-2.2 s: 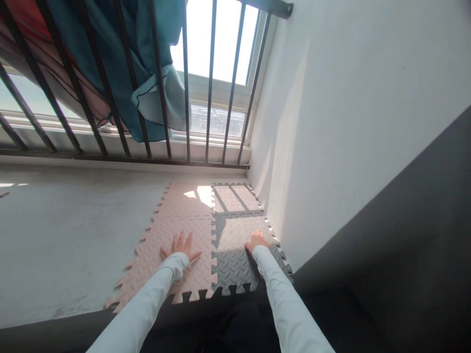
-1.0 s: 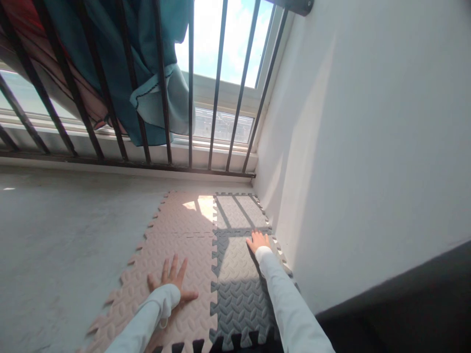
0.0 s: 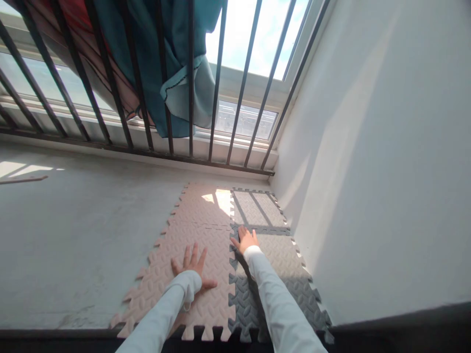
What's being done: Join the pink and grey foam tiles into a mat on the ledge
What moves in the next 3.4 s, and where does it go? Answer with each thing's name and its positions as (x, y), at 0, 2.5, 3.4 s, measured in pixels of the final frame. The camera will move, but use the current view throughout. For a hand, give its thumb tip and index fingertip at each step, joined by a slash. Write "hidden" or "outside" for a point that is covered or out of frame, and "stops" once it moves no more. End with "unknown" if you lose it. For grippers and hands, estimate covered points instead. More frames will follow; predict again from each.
right hand: (233, 236)/(239, 228) (193, 231)/(199, 218) (238, 241)/(237, 220)

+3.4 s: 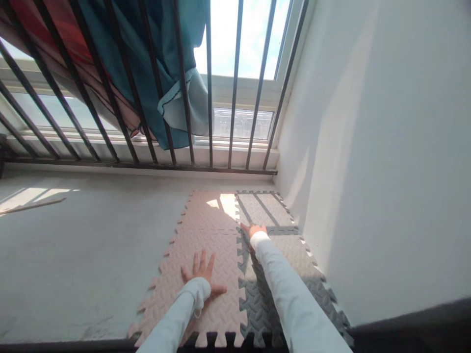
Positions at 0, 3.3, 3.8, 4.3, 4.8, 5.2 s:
pink foam tile: (199, 278) (166, 334) (82, 312) (100, 294) (119, 276) (119, 276)
right hand: (245, 244)/(243, 224) outside (194, 338)/(195, 316) (265, 264)/(267, 246) (252, 253)/(259, 227) (252, 254)/(258, 226)

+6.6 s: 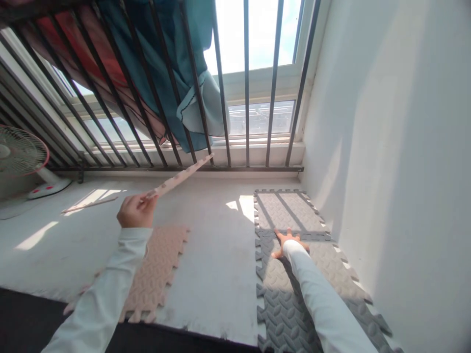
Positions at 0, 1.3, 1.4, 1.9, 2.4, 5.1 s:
pink foam tile: (179, 177) (134, 267) (133, 266) (135, 269) (134, 267) hidden
left hand: (155, 196)/(147, 193) (141, 310)/(144, 303) (142, 310)/(144, 304) (140, 314)/(142, 308) (147, 309)/(146, 307) unknown
right hand: (273, 256)/(275, 229) (278, 323)/(277, 302) (282, 326)/(280, 305) (285, 327)/(281, 308) (286, 332)/(284, 309) (281, 324)/(282, 297)

